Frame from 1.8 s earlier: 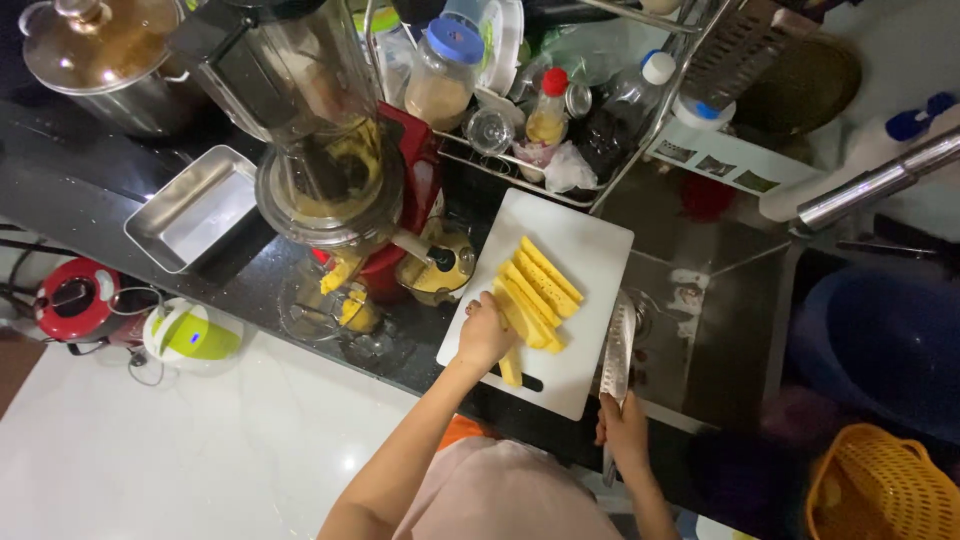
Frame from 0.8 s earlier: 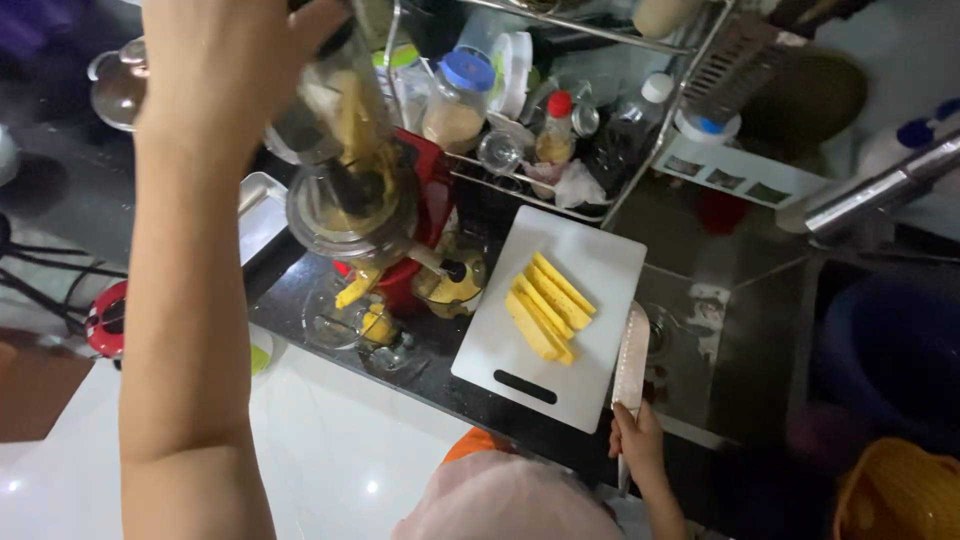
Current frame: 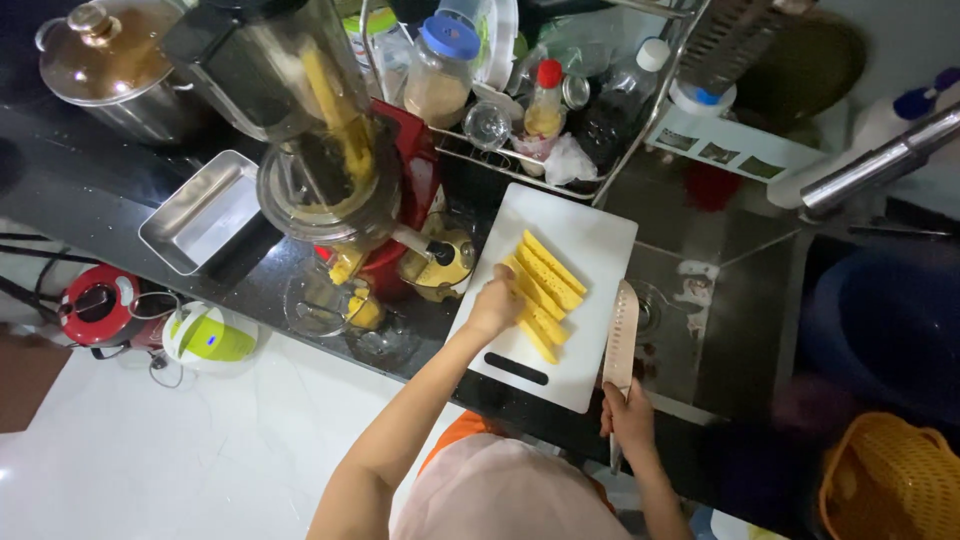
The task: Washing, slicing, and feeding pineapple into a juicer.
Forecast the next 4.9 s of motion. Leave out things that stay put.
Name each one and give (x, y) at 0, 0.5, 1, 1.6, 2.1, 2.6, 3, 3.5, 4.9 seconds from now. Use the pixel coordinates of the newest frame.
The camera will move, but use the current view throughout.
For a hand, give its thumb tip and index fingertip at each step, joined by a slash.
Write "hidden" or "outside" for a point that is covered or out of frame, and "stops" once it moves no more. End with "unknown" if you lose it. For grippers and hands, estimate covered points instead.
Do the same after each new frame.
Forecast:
kitchen knife: (619, 357) (621, 356) (621, 360) (621, 359) (619, 358) (620, 360) (621, 357) (623, 355) (548, 329)
pineapple strip: (525, 324) outside (306, 82) (306, 82) hidden hidden hidden hidden hidden
pineapple strip: (538, 312) (538, 312) (538, 312) (536, 337) outside (334, 109) (334, 109) hidden hidden
pineapple strip: (535, 289) (535, 289) (535, 289) (535, 289) (535, 289) (535, 289) (534, 290) (518, 316) (538, 326)
left hand: (517, 299)/(504, 277) (165, 42)/outside (452, 83)/(454, 60) (515, 332)/(534, 318) (181, 21)/outside unknown
right hand: (606, 384)/(606, 389) (607, 385)/(607, 388) (608, 385)/(609, 389) (608, 386)/(609, 390) (607, 387)/(607, 385) (608, 389)/(608, 392) (608, 387)/(609, 388) (611, 385)/(616, 390) (564, 351)/(569, 338)

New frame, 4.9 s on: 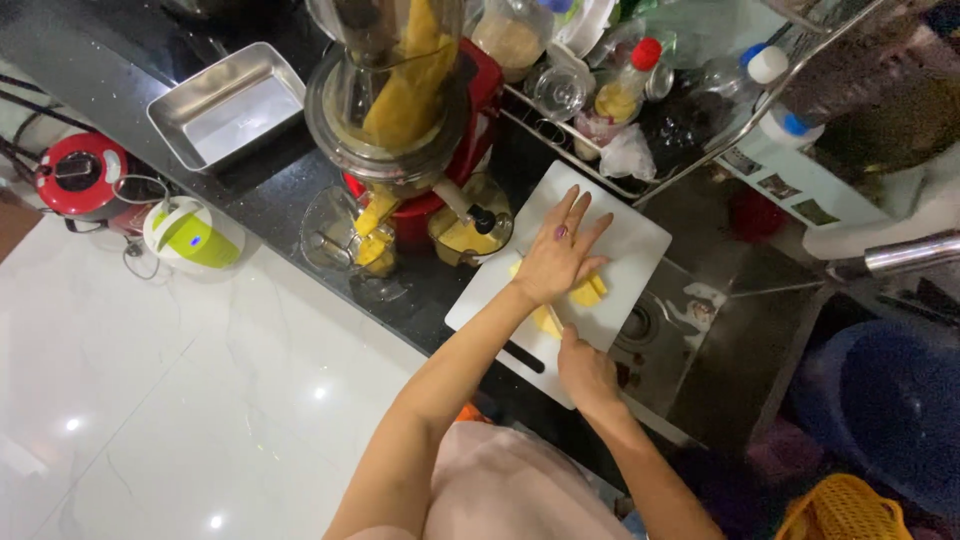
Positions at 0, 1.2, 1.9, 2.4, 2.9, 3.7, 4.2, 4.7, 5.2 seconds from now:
kitchen knife: (557, 321) (591, 331) (576, 310) (608, 323) (611, 337) (590, 341) (633, 369) stops
pineapple strip: (542, 315) (542, 315) (542, 315) (542, 315) (542, 315) (542, 315) (542, 315) (542, 315) (545, 295)
thin pineapple strip: hidden (519, 282) (521, 307) (519, 267) (514, 167) (544, 308) (472, 70) outside hidden
left hand: (601, 261)/(603, 219) (528, 297)/(517, 271) (529, 319)/(528, 287) unknown
right hand: (568, 347)/(575, 335) (595, 372)/(602, 374) (593, 338)/(599, 343) (614, 367)/(622, 363) (603, 377)/(606, 385) (583, 382)/(588, 382) (616, 402)/(613, 412) (617, 397)/(613, 398) (616, 396)/(608, 401)

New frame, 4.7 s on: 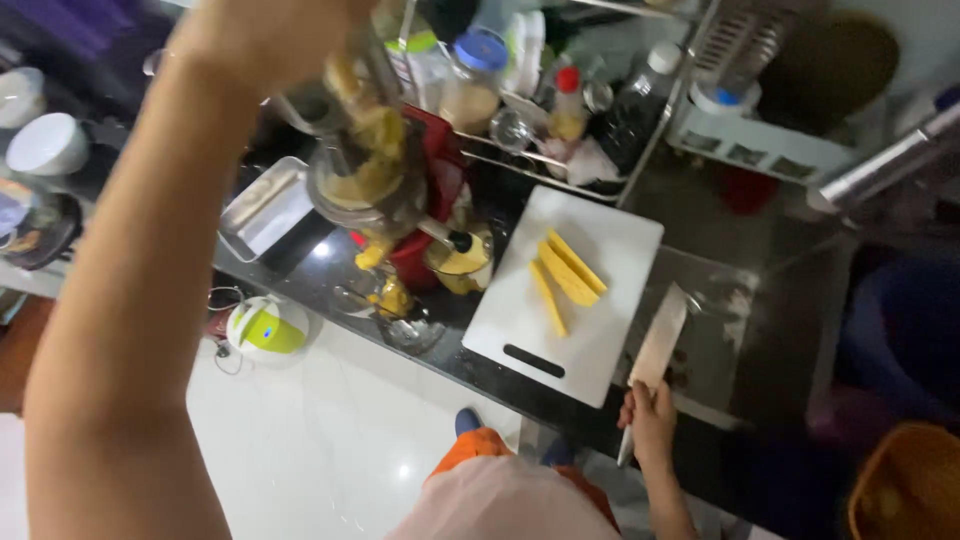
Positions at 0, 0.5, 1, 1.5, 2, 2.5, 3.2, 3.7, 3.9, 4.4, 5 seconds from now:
kitchen knife: (654, 355) (647, 358) (640, 354) (640, 353) (641, 356) (638, 352) (641, 355) (571, 321) stops
pineapple strip: (547, 299) (552, 304) (415, 119) (383, 98) hidden hidden hidden hidden hidden hidden hidden
small pineapple sliver: hidden hidden (539, 282) (539, 282) (550, 281) outside hidden hidden hidden hidden hidden
pair of pineapple strips: (571, 268) (571, 268) (571, 268) (571, 268) (571, 268) (571, 268) (577, 279) (566, 297) (566, 295) (564, 296) (538, 274)
right hand: (638, 385)/(636, 388) (635, 383)/(629, 390) (629, 382)/(628, 390) (629, 384)/(627, 390) (630, 384)/(626, 389) (627, 381)/(625, 389) (630, 384)/(627, 391) (581, 366)/(591, 357) (590, 361)/(597, 354) (587, 354)/(594, 339) (586, 355)/(594, 347)

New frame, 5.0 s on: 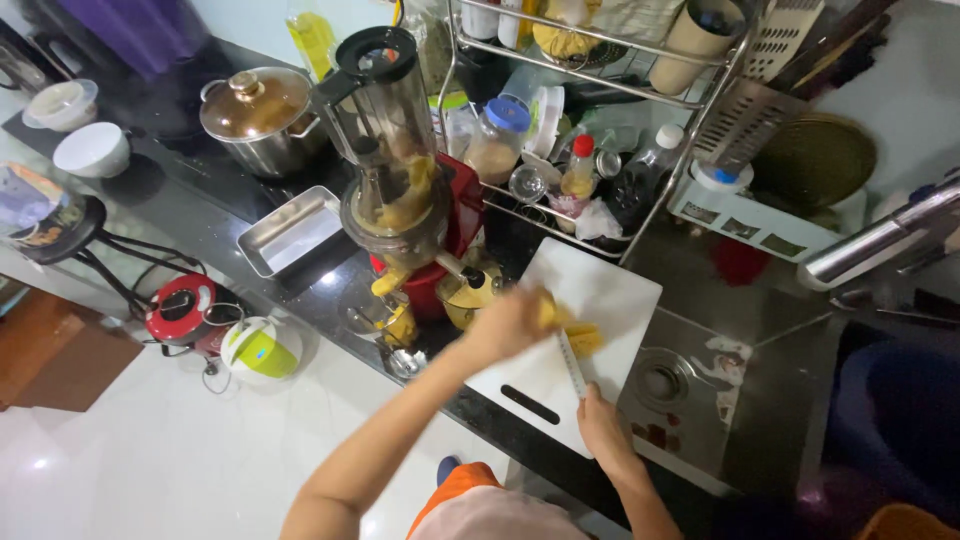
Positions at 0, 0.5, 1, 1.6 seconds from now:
pair of pineapple strips: (543, 312) outside (339, 33) hidden
left hand: (552, 327)/(541, 299) outside outside (456, 102)/(446, 66)

